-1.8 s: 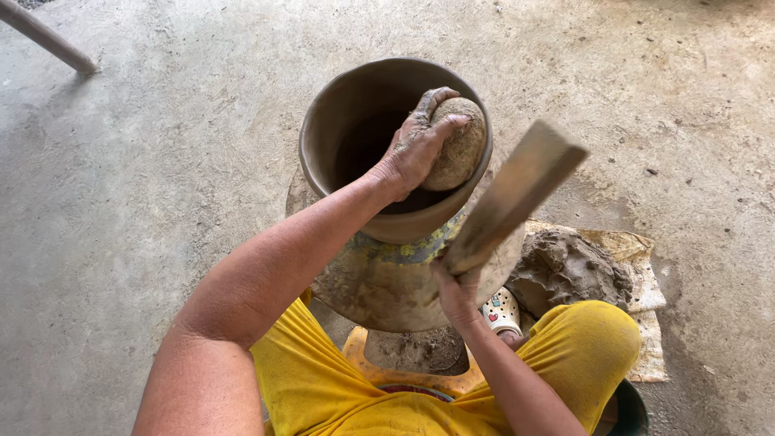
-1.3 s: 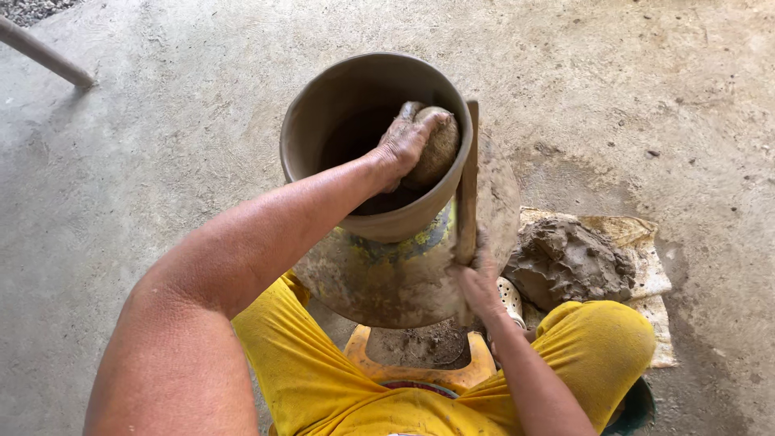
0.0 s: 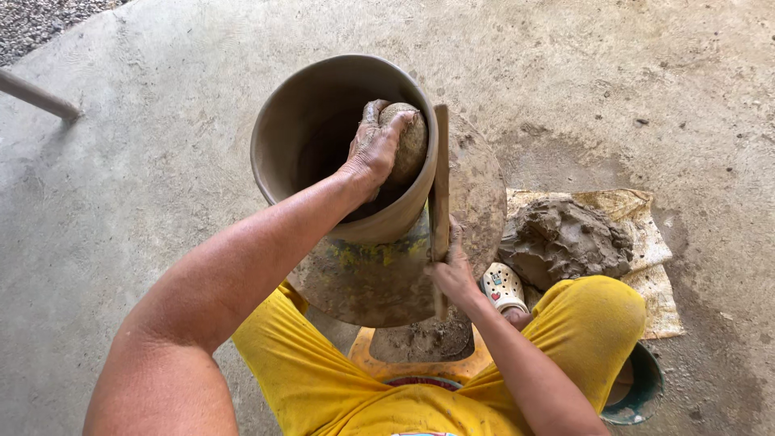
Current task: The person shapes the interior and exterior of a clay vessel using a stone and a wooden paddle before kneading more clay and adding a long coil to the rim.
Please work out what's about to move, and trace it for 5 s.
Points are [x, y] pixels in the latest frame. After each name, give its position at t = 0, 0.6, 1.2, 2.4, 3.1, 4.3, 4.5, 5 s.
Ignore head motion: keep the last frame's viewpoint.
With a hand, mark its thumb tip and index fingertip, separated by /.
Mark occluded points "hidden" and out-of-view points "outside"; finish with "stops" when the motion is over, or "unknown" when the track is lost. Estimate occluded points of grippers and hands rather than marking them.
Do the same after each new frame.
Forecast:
round stone: [403, 143] [402, 154] [412, 153] [282, 340] hidden hidden hidden hidden
wooden paddle: [441, 206] [476, 195] [445, 212] [474, 260] [484, 245] [452, 177] [448, 193] [459, 180]
tall clay pot: [346, 148] [357, 152] [357, 155] [402, 143] [402, 143] [359, 128] [348, 153] [358, 132]
round pottery wheel: [387, 218] [390, 223] [390, 224] [330, 219] [330, 219] [382, 221] [370, 250] [378, 231]
left hand: [408, 117]/[389, 104] [410, 135]/[391, 113] [422, 129]/[405, 110] [283, 324]/[268, 327] [183, 244]/[184, 220] [276, 199]/[292, 174] [242, 213]/[217, 166] [449, 97]/[456, 89]
right hand: [437, 267]/[460, 218] [440, 265]/[460, 221] [425, 266]/[439, 242] [465, 251]/[465, 254] [470, 247]/[475, 241] [436, 232]/[468, 183] [433, 231]/[458, 186] [441, 228]/[470, 181]

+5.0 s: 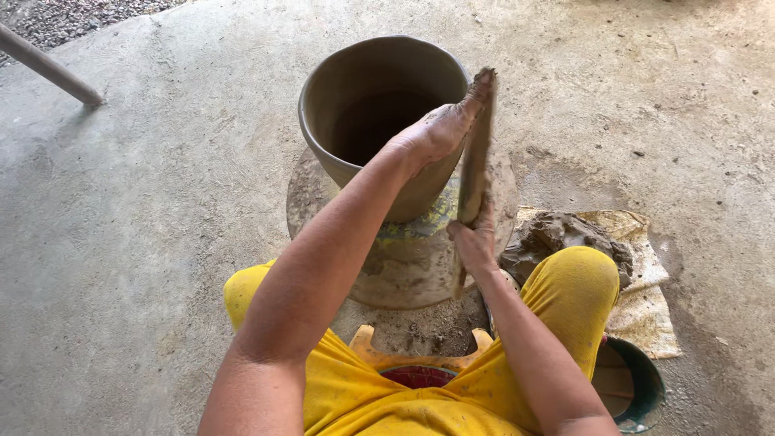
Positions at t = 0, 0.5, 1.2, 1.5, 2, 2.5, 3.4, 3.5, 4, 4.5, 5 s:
wooden paddle: [473, 182] [494, 165] [494, 176] [460, 205] [492, 173] [462, 193] [458, 199] [487, 172] [460, 193] [469, 182] [493, 169]
left hand: [483, 86]/[483, 91] [475, 95]/[481, 85] [479, 113]/[477, 114] [484, 120]/[467, 142] [452, 116]/[467, 99] [493, 124]/[479, 128] [476, 109]/[466, 118] [459, 116]/[461, 111] [486, 114]/[468, 124] [466, 122]/[446, 142] [449, 121]/[439, 141]
right hand: [453, 226]/[484, 184] [457, 218]/[498, 180] [460, 227]/[507, 186] [445, 240]/[464, 201] [457, 226]/[486, 187] [450, 235]/[473, 190] [449, 235]/[462, 202] [460, 227]/[492, 181] [445, 237]/[472, 189] [452, 231]/[475, 183] [459, 226]/[507, 182]

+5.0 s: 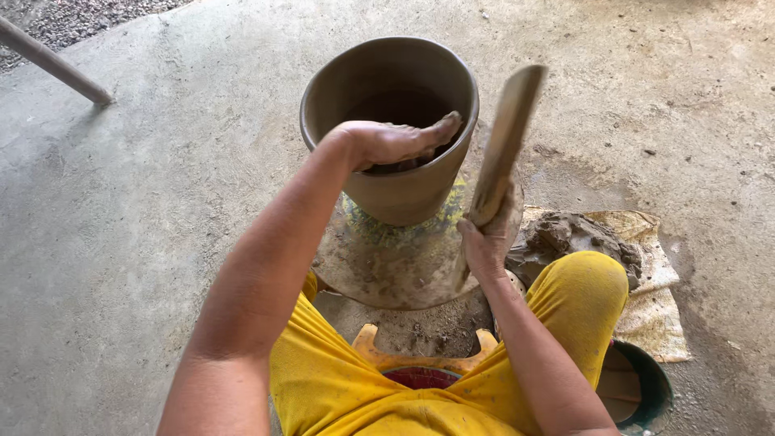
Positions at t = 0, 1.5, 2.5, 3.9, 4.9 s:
wooden paddle: [498, 170] [499, 166] [467, 188] [463, 205] [481, 175]
left hand: [452, 122]/[443, 141] [452, 131]/[434, 153] [457, 129]/[437, 160] [486, 113]/[465, 124] [447, 128]/[424, 155]
right hand: [463, 228]/[512, 184] [462, 224]/[513, 188] [455, 233]/[478, 183] [444, 239]/[476, 191] [453, 233]/[498, 194]

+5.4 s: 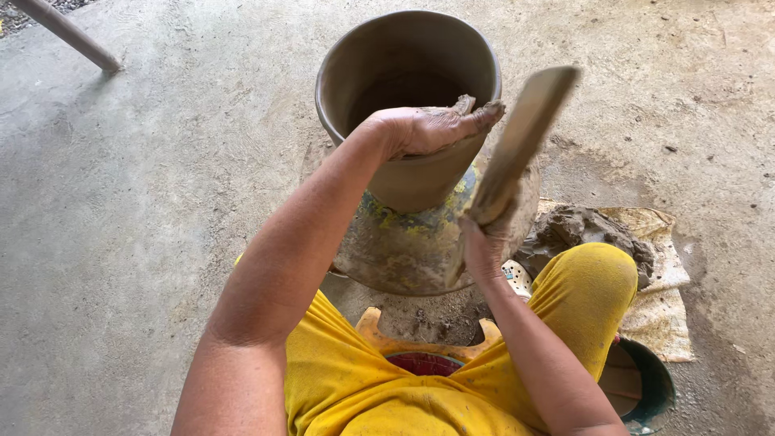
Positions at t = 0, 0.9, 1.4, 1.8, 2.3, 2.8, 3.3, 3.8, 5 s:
wooden paddle: [509, 170] [443, 216] [702, 331] outside [770, 411] hidden hidden hidden hidden
tall clay pot: [409, 109] [397, 113] [437, 135] stops
hand-sized lump of wet clay: hidden hidden hidden hidden hidden hidden [554, 327] [586, 213] [466, 317]
left hand: [492, 119]/[482, 108] [459, 111]/[491, 66] [294, 67]/[322, 60] [352, 130]/[340, 106] [565, 226]/[561, 211] [546, 234]/[551, 220] [524, 244]/[528, 233] [547, 178]/[555, 186] [436, 272]/[481, 276]
right hand: [464, 221]/[510, 186] [439, 239]/[473, 199] [745, 292]/[767, 284] outside [633, 368]/[666, 357] [568, 310]/[590, 280] [570, 309]/[574, 316] [611, 265]/[616, 247] [555, 277]/[556, 270]

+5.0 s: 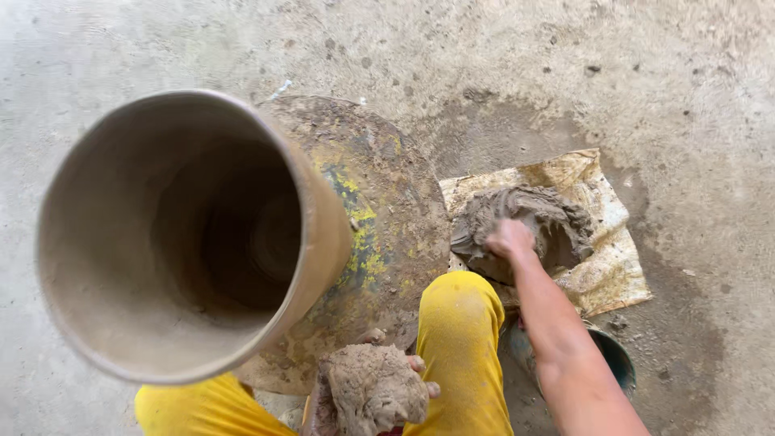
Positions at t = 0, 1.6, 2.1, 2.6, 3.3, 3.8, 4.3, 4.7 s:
hand-sized lump of wet clay: [373, 388] [369, 435] outside outside [352, 408] outside [360, 371] outside
left hand: [328, 346]/[383, 326] outside/[330, 380] outside/[341, 403] [263, 396]/[301, 349] [291, 383]/[339, 345] outside/[260, 361] outside/[294, 395] [274, 351]/[309, 331]
right hand: [494, 240]/[495, 229] outside/[361, 402] [366, 406]/[358, 389] outside outside/[357, 405] outside/[380, 364] [373, 345]/[367, 332] outside

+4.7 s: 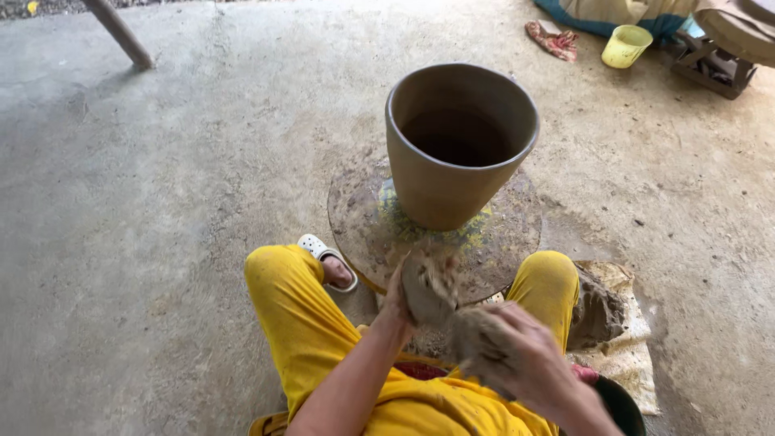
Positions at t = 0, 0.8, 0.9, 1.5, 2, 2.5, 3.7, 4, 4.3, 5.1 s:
hand-sized lump of wet clay: [454, 312] [469, 299] [468, 291] [481, 324] [441, 305] [757, 323] [378, 336] [392, 323] [393, 334] [433, 323]
left hand: [408, 253]/[440, 250] [453, 248]/[487, 246] [445, 243]/[472, 245] [488, 331]/[487, 282] [445, 275]/[434, 239] [396, 242]/[462, 250] [376, 298]/[391, 313] [393, 286]/[417, 303] [405, 296]/[425, 307] [386, 290]/[428, 281]
right hand: [461, 362]/[466, 318] [606, 279]/[521, 264] [664, 289]/[594, 258] [460, 341]/[458, 324] [436, 328]/[439, 306] [531, 271]/[542, 243] [534, 335]/[552, 302] [546, 330]/[554, 318] [533, 331]/[545, 339] [468, 308]/[477, 287]

